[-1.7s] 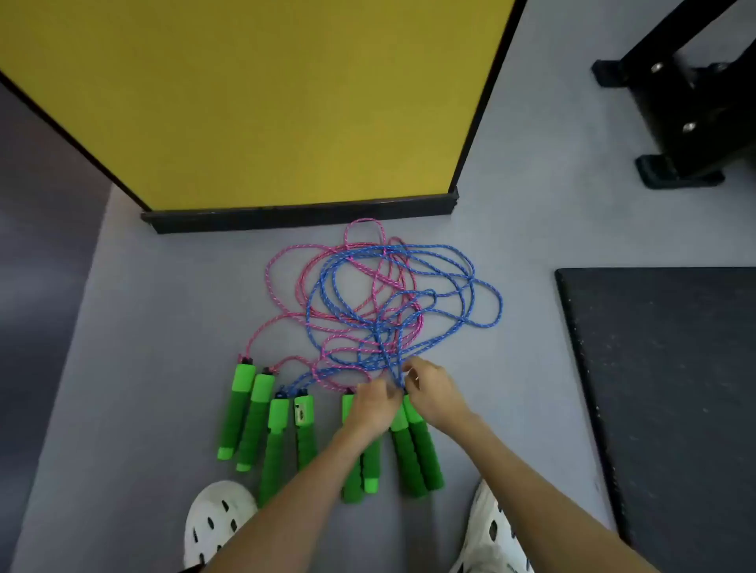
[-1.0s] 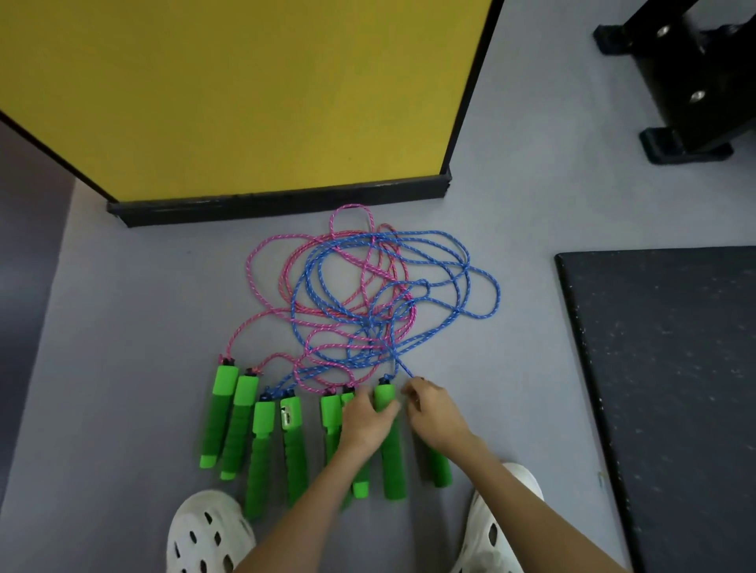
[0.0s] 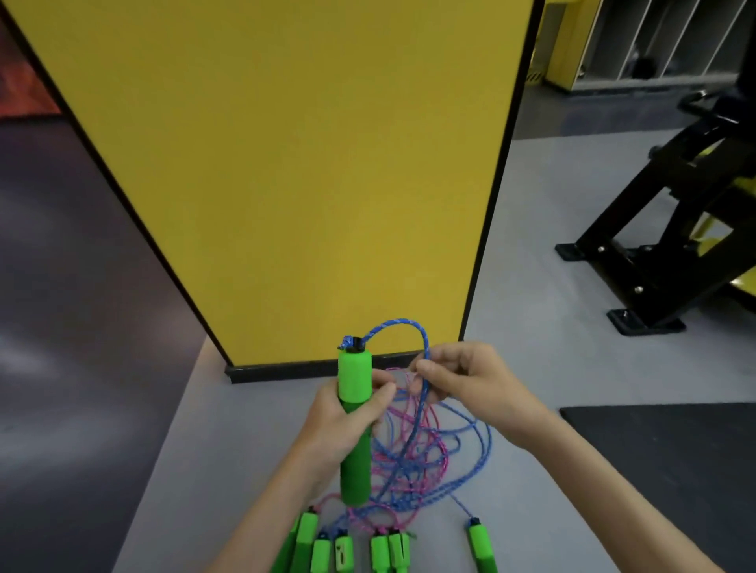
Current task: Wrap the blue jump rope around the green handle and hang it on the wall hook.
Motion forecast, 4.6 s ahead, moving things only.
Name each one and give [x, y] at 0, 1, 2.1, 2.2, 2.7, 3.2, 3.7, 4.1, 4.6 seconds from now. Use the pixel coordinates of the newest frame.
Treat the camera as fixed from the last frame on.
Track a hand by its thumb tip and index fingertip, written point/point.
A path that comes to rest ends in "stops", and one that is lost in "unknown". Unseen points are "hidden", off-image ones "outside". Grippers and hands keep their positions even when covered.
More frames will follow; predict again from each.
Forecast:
blue jump rope with green handles: [358, 419] [379, 430] [390, 423] [392, 425] [396, 424] [391, 420] stops
left hand: [397, 393]/[395, 386] [421, 403]/[423, 415] [427, 389]/[431, 393] [430, 390]/[434, 393] [438, 390]/[441, 395] [427, 386]/[432, 387] [428, 389]/[433, 390] [424, 384]/[431, 384] [430, 393]/[435, 395]
right hand: [417, 361]/[408, 374] [430, 336]/[423, 337] [411, 371]/[407, 365] [416, 362]/[414, 365] [425, 365]/[424, 363] [431, 335]/[429, 328] [436, 322]/[436, 315] [423, 343]/[420, 337] [450, 306]/[448, 302]

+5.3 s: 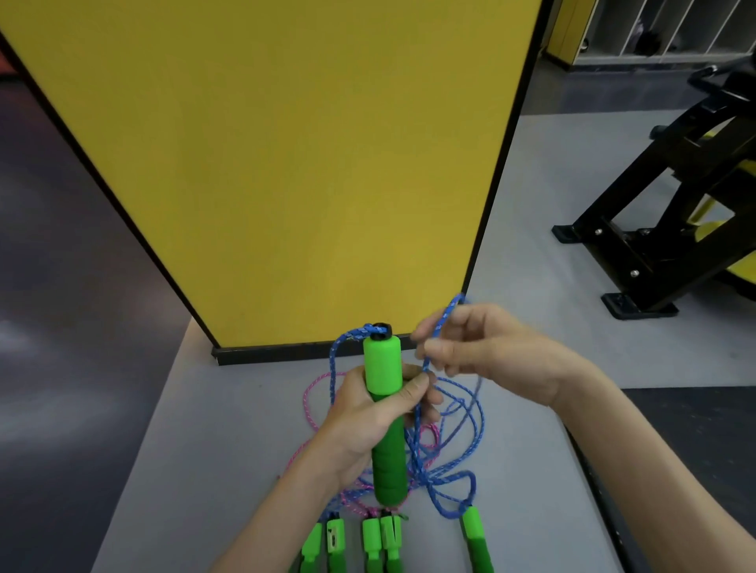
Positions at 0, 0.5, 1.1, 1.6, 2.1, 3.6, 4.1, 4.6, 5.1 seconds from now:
left hand: [432, 382]/[434, 385] [428, 392]/[427, 388] [421, 369]/[425, 374] [416, 367]/[420, 361] [428, 382]/[423, 373] [422, 370]/[431, 374] [423, 370]/[431, 374] [428, 376]/[434, 380] [430, 374]/[435, 379]
right hand: [425, 350]/[415, 341] [450, 282]/[443, 285] [409, 352]/[386, 343] [433, 327]/[423, 325] [426, 324]/[423, 350] [411, 357]/[404, 363] [418, 340]/[411, 339] [438, 300]/[433, 306] [445, 283]/[442, 289]

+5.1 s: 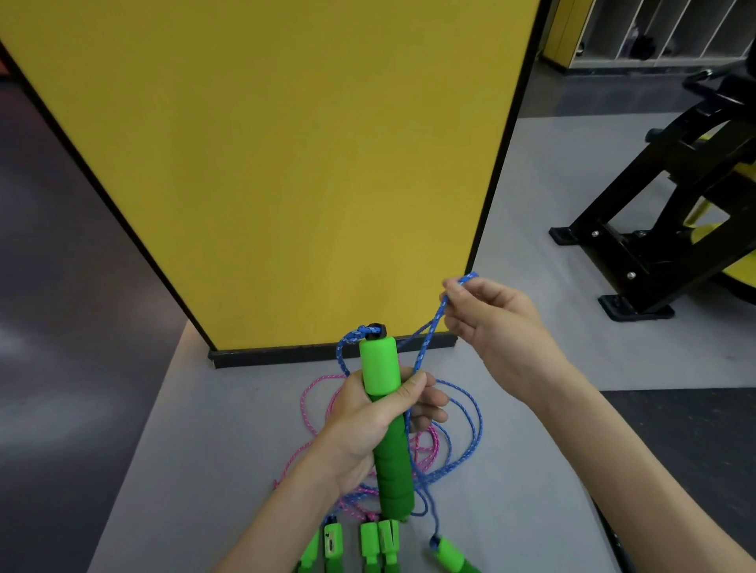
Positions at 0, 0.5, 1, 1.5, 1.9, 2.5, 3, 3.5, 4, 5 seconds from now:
blue jump rope with green handles: [390, 425] [390, 426] [392, 423] [392, 422] [390, 420] [392, 425] [396, 422] [381, 408] [421, 435] [415, 432]
left hand: [428, 378]/[434, 383] [427, 380]/[434, 383] [429, 378]/[435, 382] [429, 378]/[436, 381] [427, 374]/[433, 377] [430, 379]/[437, 381] [441, 380]/[442, 366] [408, 378]/[412, 333] [448, 409]/[463, 387] [453, 411]/[455, 390]
right hand: [444, 286]/[440, 292] [448, 288]/[445, 283] [419, 341]/[411, 327] [416, 354]/[407, 344] [421, 336]/[412, 326] [433, 303]/[430, 299] [420, 327]/[414, 331] [419, 314]/[416, 314] [462, 263]/[451, 261] [416, 304]/[394, 320]

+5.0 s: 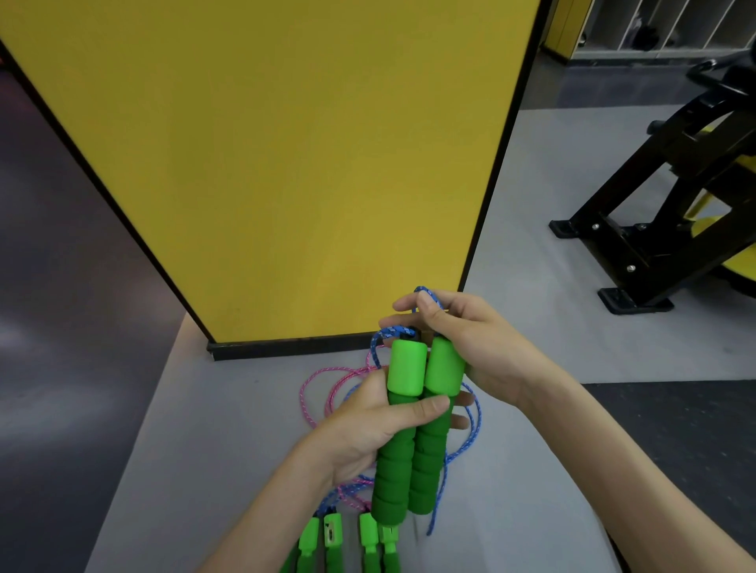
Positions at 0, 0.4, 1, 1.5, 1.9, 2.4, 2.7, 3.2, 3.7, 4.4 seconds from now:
blue jump rope with green handles: [416, 423] [419, 420] [432, 400] [441, 394] [431, 385] [410, 381] [358, 343] [328, 329] [361, 358] [422, 429]
left hand: [454, 402]/[456, 382] [462, 405]/[446, 393] [454, 435]/[456, 406] [463, 456]/[463, 428] [430, 438]/[442, 424] [410, 423]/[421, 416] [361, 379]/[375, 376] [338, 354]/[340, 357] [352, 383]/[330, 386] [397, 455]/[371, 431]
right hand: [417, 294]/[395, 311] [394, 344]/[392, 338] [430, 303]/[426, 302] [440, 293]/[438, 293] [480, 275]/[463, 297] [461, 277]/[434, 320] [443, 313]/[426, 341] [437, 332]/[424, 363] [419, 383]/[453, 400] [449, 338]/[462, 354]

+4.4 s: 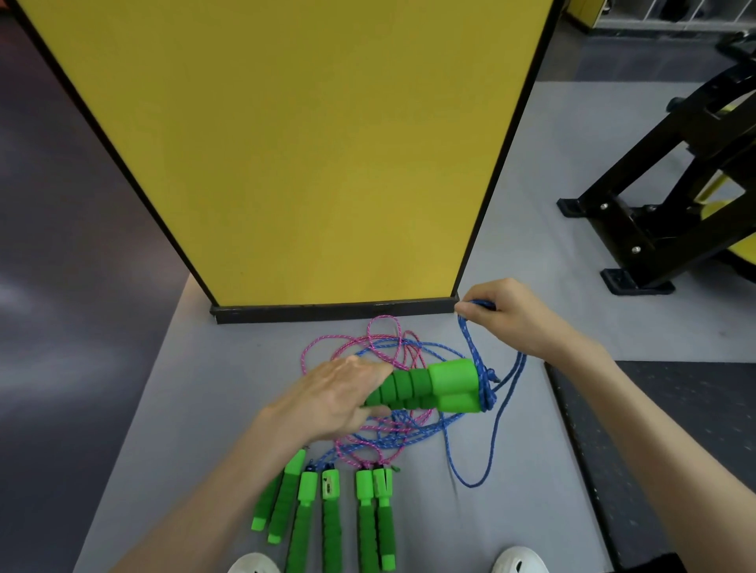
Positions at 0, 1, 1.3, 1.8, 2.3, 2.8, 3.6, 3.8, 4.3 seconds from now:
blue jump rope with green handles: [423, 388] [391, 305] [386, 296] [385, 302] [421, 353] [443, 356] [393, 301] [372, 292] [377, 298]
left hand: [398, 411]/[373, 388] [376, 345]/[380, 333] [375, 334]/[374, 331] [370, 333]/[350, 330] [357, 362]/[379, 346] [420, 394]/[418, 380] [387, 335]/[394, 330] [371, 325]/[376, 320] [367, 330]/[348, 331]
right hand: [453, 302]/[465, 319] [448, 286]/[435, 311] [455, 281]/[453, 317] [437, 293]/[439, 330] [446, 287]/[459, 327] [444, 340]/[451, 335] [448, 286]/[450, 314] [460, 276]/[454, 309] [444, 287]/[441, 316]

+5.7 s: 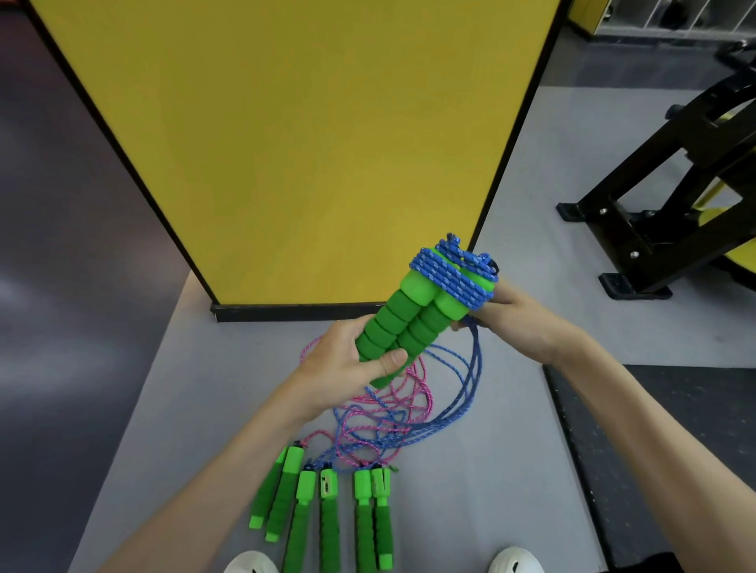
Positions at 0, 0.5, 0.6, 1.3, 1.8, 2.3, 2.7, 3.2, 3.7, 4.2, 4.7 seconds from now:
blue jump rope with green handles: [423, 307] [395, 292] [389, 292] [386, 296] [431, 352] [444, 336] [397, 293] [389, 286] [413, 335] [451, 376] [425, 297]
left hand: [409, 355]/[412, 338] [390, 330]/[393, 323] [384, 328]/[388, 319] [367, 325]/[349, 318] [367, 355]/[390, 341] [418, 372]/[410, 358] [395, 331]/[398, 324] [381, 323]/[379, 320] [372, 352]/[375, 340] [386, 367]/[412, 354] [413, 346]/[414, 336]
right hand: [452, 296]/[450, 314] [443, 288]/[442, 313] [451, 289]/[442, 311] [432, 288]/[435, 321] [442, 273]/[453, 312] [452, 329]/[467, 332] [437, 291]/[439, 319] [438, 281]/[445, 319] [431, 270]/[446, 310] [434, 302]/[467, 334] [443, 316]/[468, 334]

